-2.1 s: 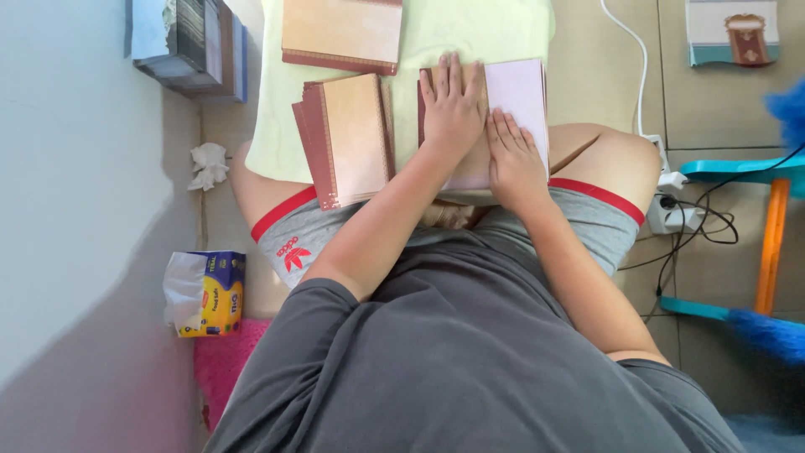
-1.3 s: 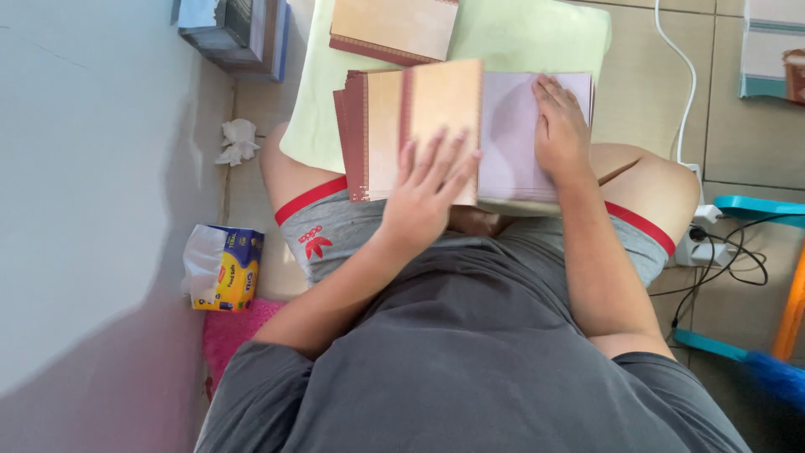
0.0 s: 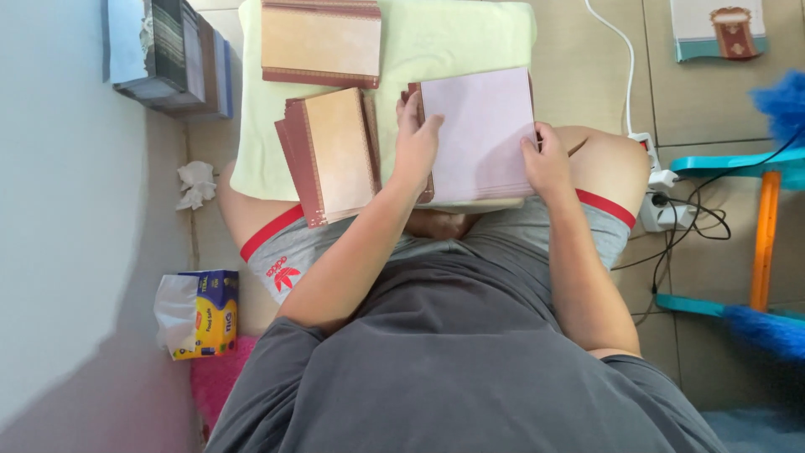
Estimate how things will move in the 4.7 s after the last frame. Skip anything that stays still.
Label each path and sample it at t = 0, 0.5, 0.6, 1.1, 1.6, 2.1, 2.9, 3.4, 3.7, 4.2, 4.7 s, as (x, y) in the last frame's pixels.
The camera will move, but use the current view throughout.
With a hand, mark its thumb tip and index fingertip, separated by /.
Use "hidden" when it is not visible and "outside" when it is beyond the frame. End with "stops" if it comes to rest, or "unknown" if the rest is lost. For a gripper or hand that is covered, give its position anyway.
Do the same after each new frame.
stack of unfolded lilac cards with maroon borders: (473, 136) (487, 129) (506, 122) (540, 117) (525, 121) (531, 120) (537, 109) (527, 114) (523, 111) (520, 117) (551, 115)
left hand: (440, 118)/(416, 93) (431, 127)/(426, 100) (443, 119)/(438, 96) (434, 121)/(415, 95) (443, 140)/(435, 116) (439, 144)/(429, 120) (449, 139)/(437, 112) (452, 137)/(427, 112) (460, 137)/(422, 109) (496, 153)/(502, 119) (488, 148)/(484, 108)
right hand: (525, 138)/(524, 129) (532, 137)/(529, 123) (538, 133)/(542, 113) (540, 138)/(548, 115) (518, 145)/(524, 124) (511, 149)/(511, 132) (524, 151)/(519, 138) (522, 142)/(513, 133) (520, 128)/(521, 131) (517, 130)/(519, 132) (517, 153)/(545, 115)

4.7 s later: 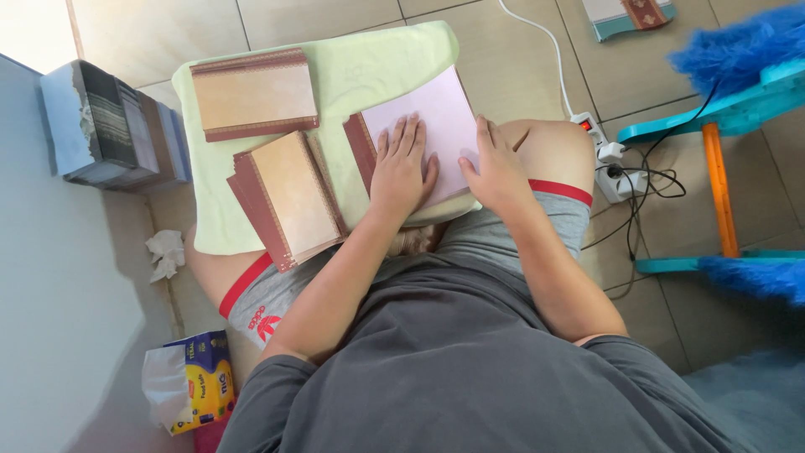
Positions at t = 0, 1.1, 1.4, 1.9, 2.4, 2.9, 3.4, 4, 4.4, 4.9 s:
tan folding card with maroon border: (421, 141) (409, 142) (397, 151) stops
left hand: (435, 159)/(423, 123) (425, 163)/(418, 131) (395, 151)/(385, 109) (420, 152)/(416, 115) (418, 151)/(407, 113) stops
right hand: (462, 157)/(480, 118) (433, 166)/(419, 148) (441, 175)/(423, 154) (445, 179)/(423, 151) (444, 176)/(428, 145) (426, 151)/(409, 117) (416, 141)/(405, 108) (435, 159)/(414, 129) (433, 162)/(412, 129) (416, 140)/(401, 104)

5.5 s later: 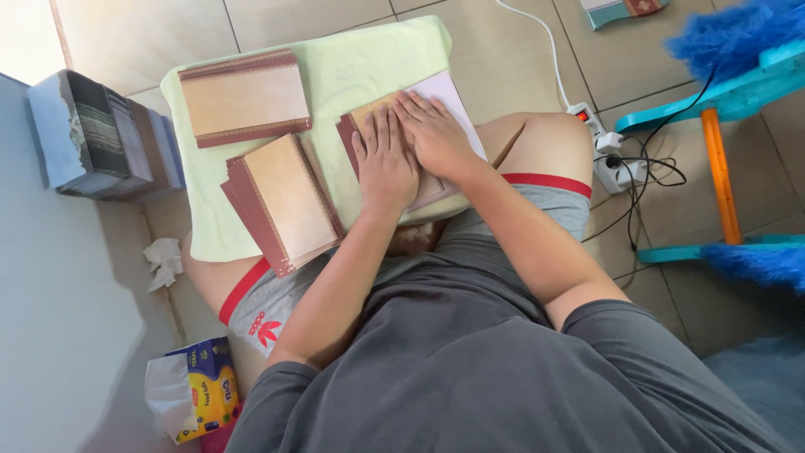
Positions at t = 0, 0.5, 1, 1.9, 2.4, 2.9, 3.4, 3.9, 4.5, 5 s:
left hand: (408, 152)/(392, 114) (405, 133)/(395, 98) (404, 132)/(395, 97) (404, 132)/(394, 98) (401, 131)/(389, 97) (405, 134)/(393, 101) (405, 134)/(392, 100) (403, 133)/(393, 99) (401, 134)/(388, 100) (400, 135)/(386, 102)
right hand: (412, 137)/(394, 105) (443, 179)/(422, 148) (435, 163)/(419, 132) (432, 157)/(413, 127) (434, 163)/(417, 133) (415, 137)/(396, 107) (417, 131)/(401, 97) (428, 162)/(409, 134) (431, 171)/(409, 142) (421, 153)/(400, 122)

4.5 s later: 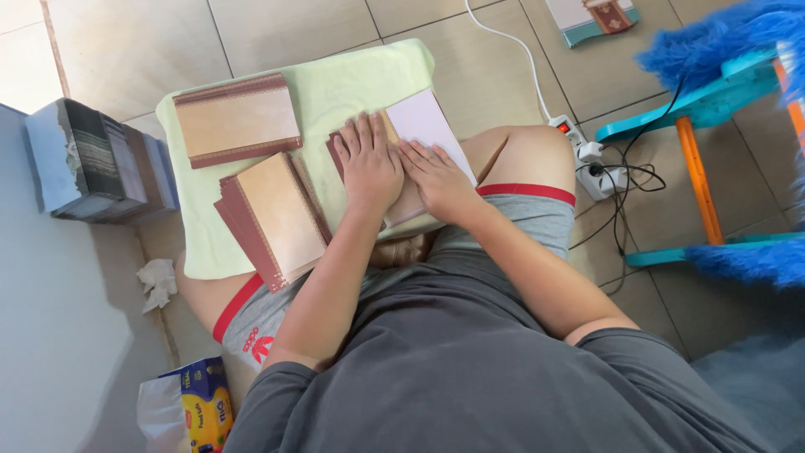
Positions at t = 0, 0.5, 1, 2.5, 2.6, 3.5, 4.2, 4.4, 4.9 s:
tan folding card with maroon border: (380, 170) (382, 169) (384, 169) (371, 200) (331, 204) (282, 215) stops
left hand: (390, 148)/(376, 116) (388, 148)/(374, 117) (391, 150)/(379, 117) (383, 240)/(392, 205) (336, 242)/(354, 213) (413, 193)/(406, 157) (423, 191)/(404, 155) (423, 190)/(401, 149) (403, 167)/(404, 151)
right hand: (420, 182)/(397, 154) (410, 165)/(388, 136) (398, 151)/(386, 115) (424, 180)/(420, 180) (422, 185)/(421, 182) (423, 187)/(423, 183) (441, 171)/(461, 140) (443, 172)/(462, 136) (424, 178)/(399, 172)

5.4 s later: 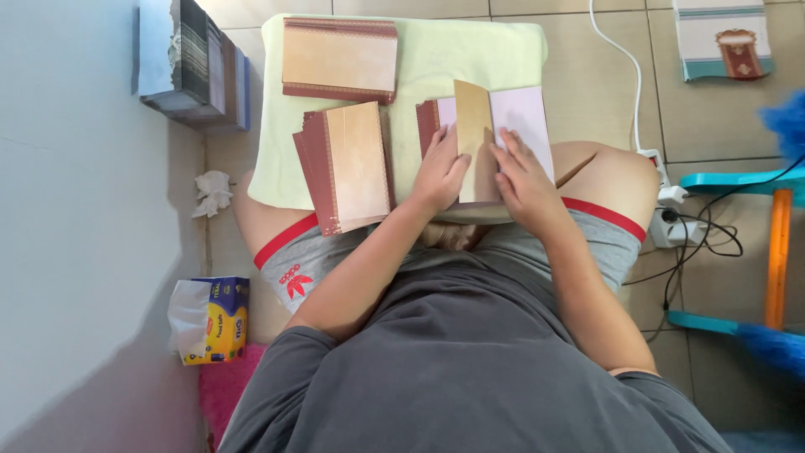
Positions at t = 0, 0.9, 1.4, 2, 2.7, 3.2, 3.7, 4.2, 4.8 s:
tan folding card with maroon border: (473, 142) (463, 153) (459, 151) (459, 152) (460, 150) (459, 152) (462, 149) (462, 153) (382, 139)
left hand: (470, 153)/(473, 116) (480, 133)/(476, 96) (481, 131)/(475, 93) (482, 130)/(479, 93) (482, 128)/(477, 90) (481, 129)/(473, 92) (480, 128)/(472, 93) (491, 182)/(509, 145) (402, 190)/(434, 166)
right hand: (499, 175)/(490, 147) (493, 139)/(483, 107) (503, 175)/(492, 143) (502, 170)/(493, 138) (503, 178)/(487, 146) (502, 168)/(485, 135) (490, 120)/(476, 91) (507, 182)/(514, 150) (504, 182)/(511, 151)

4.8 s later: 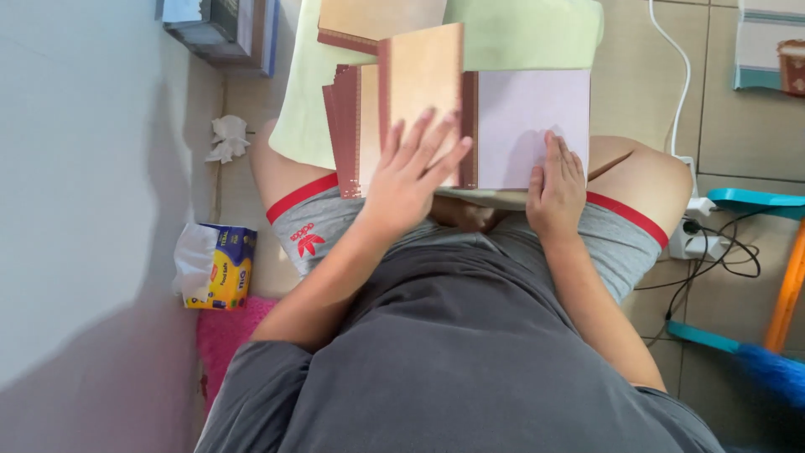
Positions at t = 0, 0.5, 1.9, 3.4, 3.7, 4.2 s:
tan folding card with maroon border: (421, 103) (382, 129) stops
tan folding card with maroon border: (525, 128) (525, 128) (509, 128) (494, 129) stops
left hand: (436, 161)/(474, 140) (506, 163)/(514, 129) (504, 129)/(484, 73) (513, 133)/(516, 91) (515, 131)/(516, 89) (529, 107)/(529, 69)
right hand: (536, 168)/(549, 137) (540, 164)/(551, 135) (535, 173)/(533, 145) (533, 128)/(531, 92) (535, 154)/(530, 121) (537, 163)/(533, 126)

